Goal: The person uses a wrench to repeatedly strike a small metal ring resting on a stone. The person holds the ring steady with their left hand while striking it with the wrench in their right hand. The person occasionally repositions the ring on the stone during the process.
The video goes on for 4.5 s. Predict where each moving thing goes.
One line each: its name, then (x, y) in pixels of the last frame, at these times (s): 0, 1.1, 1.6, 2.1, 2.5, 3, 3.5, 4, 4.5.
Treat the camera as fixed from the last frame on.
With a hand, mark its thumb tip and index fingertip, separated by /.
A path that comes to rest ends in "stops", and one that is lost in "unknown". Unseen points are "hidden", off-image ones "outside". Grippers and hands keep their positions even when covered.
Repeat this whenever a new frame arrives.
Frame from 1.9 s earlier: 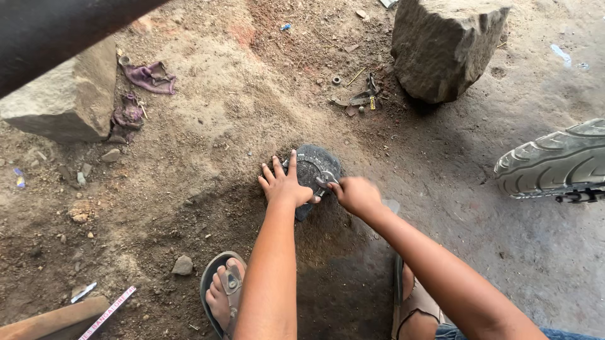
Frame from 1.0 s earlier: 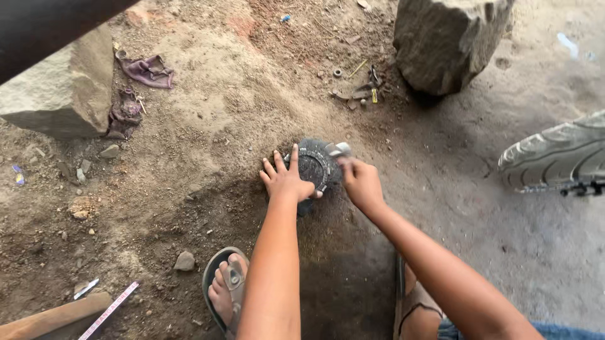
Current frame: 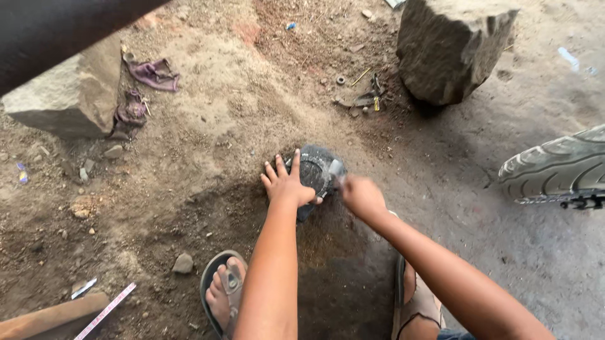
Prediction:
silver open-ended wrench: (359, 191) (360, 160) (366, 189) (365, 196) (360, 194) (383, 169) (370, 165) (360, 152) (365, 149)
right hand: (341, 183)/(344, 186) (356, 143)/(349, 158) (337, 187)/(349, 191) (336, 190)/(349, 195) (336, 187)/(346, 194) (365, 161)/(362, 158) (350, 151)/(356, 154) (345, 143)/(345, 144) (346, 140)/(349, 146)

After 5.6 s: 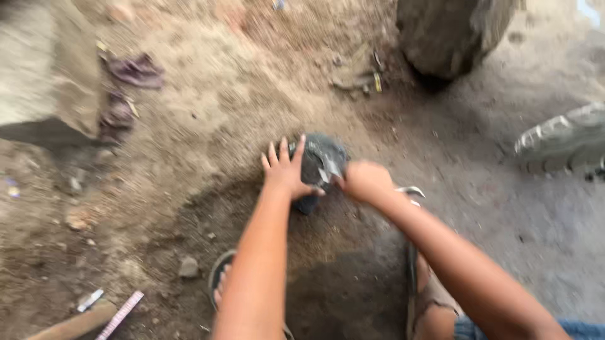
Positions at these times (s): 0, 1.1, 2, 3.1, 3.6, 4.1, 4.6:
silver open-ended wrench: (369, 184) (371, 143) (363, 135) (379, 150) (363, 190) (362, 190) (367, 156)
left hand: (320, 196)/(300, 136) (310, 188)/(308, 133) (306, 193)/(287, 130) (316, 188)/(277, 140) (316, 184)/(271, 137) stops
right hand: (333, 178)/(349, 181) (358, 136)/(356, 138) (353, 127)/(347, 127) (369, 154)/(370, 157) (352, 177)/(357, 181) (346, 181)/(354, 189) (362, 160)/(365, 167)

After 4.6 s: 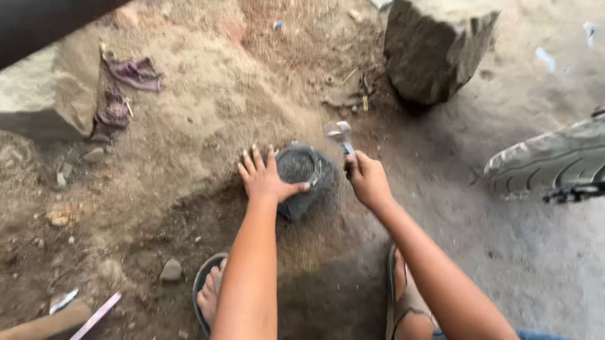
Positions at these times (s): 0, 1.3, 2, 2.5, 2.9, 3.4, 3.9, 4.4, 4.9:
silver open-ended wrench: (355, 164) (345, 199) (358, 169) (347, 188) (362, 159) (358, 158) (372, 136) (344, 161) (352, 169)
thin metal ring: (297, 166) (295, 166) (296, 168) (295, 164) (296, 166) (297, 168) (299, 174) (298, 177) (298, 180)
left hand: (308, 188)/(267, 146) (307, 190)/(266, 146) (308, 189)/(266, 146) (305, 190)/(265, 143) (305, 191)/(273, 144) (305, 192)/(272, 145) (305, 197)/(273, 148) (301, 201)/(281, 149) (294, 203)/(295, 148)
right hand: (350, 168)/(353, 176) (332, 192)/(340, 198) (352, 162)/(353, 170) (332, 184)/(341, 190) (351, 156)/(358, 164) (350, 160)/(358, 162) (364, 137)/(366, 143) (332, 161)/(331, 158) (331, 177)/(330, 175)

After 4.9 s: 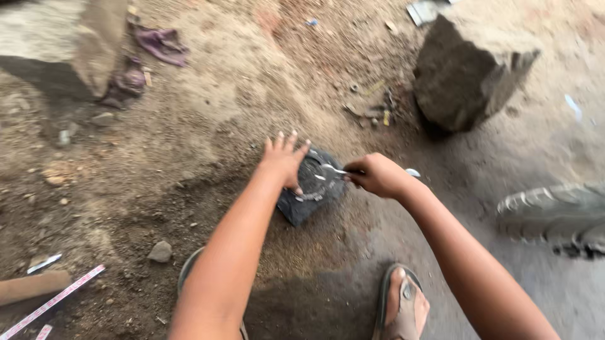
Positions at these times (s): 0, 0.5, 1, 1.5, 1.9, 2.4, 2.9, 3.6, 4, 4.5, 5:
silver open-ended wrench: (369, 174) (359, 183) (364, 186) (362, 189) (367, 211) (361, 203) (362, 201) (358, 202) (363, 190) (379, 178) (369, 194)
left hand: (300, 197)/(310, 140) (303, 194)/(303, 132) (306, 199)/(306, 137) (305, 196)/(304, 133) (305, 195)/(303, 131) (307, 196)/(306, 133) (310, 198)/(306, 134) (307, 196)/(305, 134) (307, 195)/(305, 133) (304, 203)/(316, 144) (314, 194)/(301, 137)
right hand: (345, 179)/(344, 176) (329, 185)/(341, 182) (333, 195)/(346, 193) (342, 177)/(349, 182) (332, 205)/(341, 206) (335, 196)/(346, 198) (336, 187)/(338, 188) (330, 190)/(339, 193) (336, 180)/(339, 183) (363, 167)/(369, 180) (339, 186)/(350, 192)

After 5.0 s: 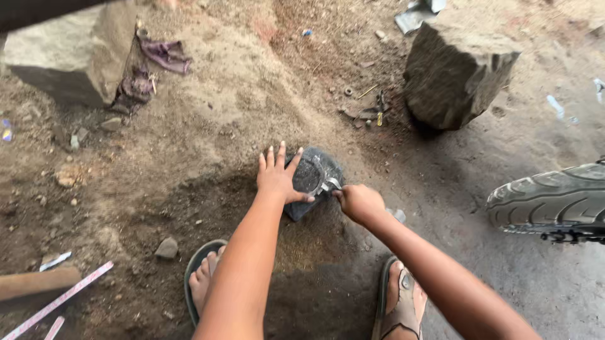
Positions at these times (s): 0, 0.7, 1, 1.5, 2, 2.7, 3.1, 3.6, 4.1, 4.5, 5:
silver open-ended wrench: (363, 201) (352, 182) (346, 205) (355, 180) (366, 170) (352, 184) (344, 204) (347, 196) (351, 195) (359, 196) (349, 181)
left hand: (312, 202)/(299, 149) (313, 205)/(299, 152) (310, 206)/(299, 149) (309, 207)/(298, 149) (308, 204)/(295, 148) (308, 204)/(293, 148) (310, 206)/(292, 149) (313, 198)/(288, 143) (312, 205)/(291, 151) stops
right hand: (335, 194)/(345, 200) (338, 177)/(334, 177) (323, 199)/(333, 206) (344, 168)/(340, 179) (355, 159)/(350, 168) (330, 175)/(338, 180) (330, 194)/(336, 199) (332, 186)/(340, 190) (336, 181)/(342, 185) (335, 188)/(342, 190) (338, 173)/(340, 174)

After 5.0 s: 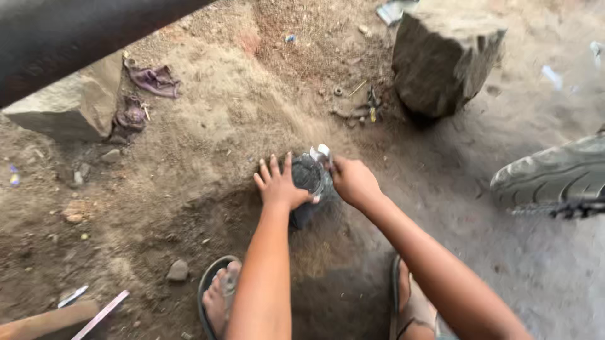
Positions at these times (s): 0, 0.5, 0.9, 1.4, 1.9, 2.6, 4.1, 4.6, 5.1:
silver open-ended wrench: (346, 176) (352, 157) (354, 166) (354, 189) (350, 164) (361, 183) (376, 178) (360, 163) (364, 147)
left hand: (317, 201)/(286, 152) (313, 194)/(282, 145) (312, 199)/(282, 149) (315, 197)/(283, 148) (316, 202)/(284, 153) (315, 198)/(284, 149) (314, 208)/(298, 150) stops
right hand: (333, 169)/(335, 169) (333, 155)/(334, 157) (331, 164)/(338, 166) (326, 186)/(340, 188) (338, 162)/(336, 167) (330, 181)/(345, 185) (344, 169)/(350, 172) (342, 157)/(344, 161) (350, 141)/(351, 146)

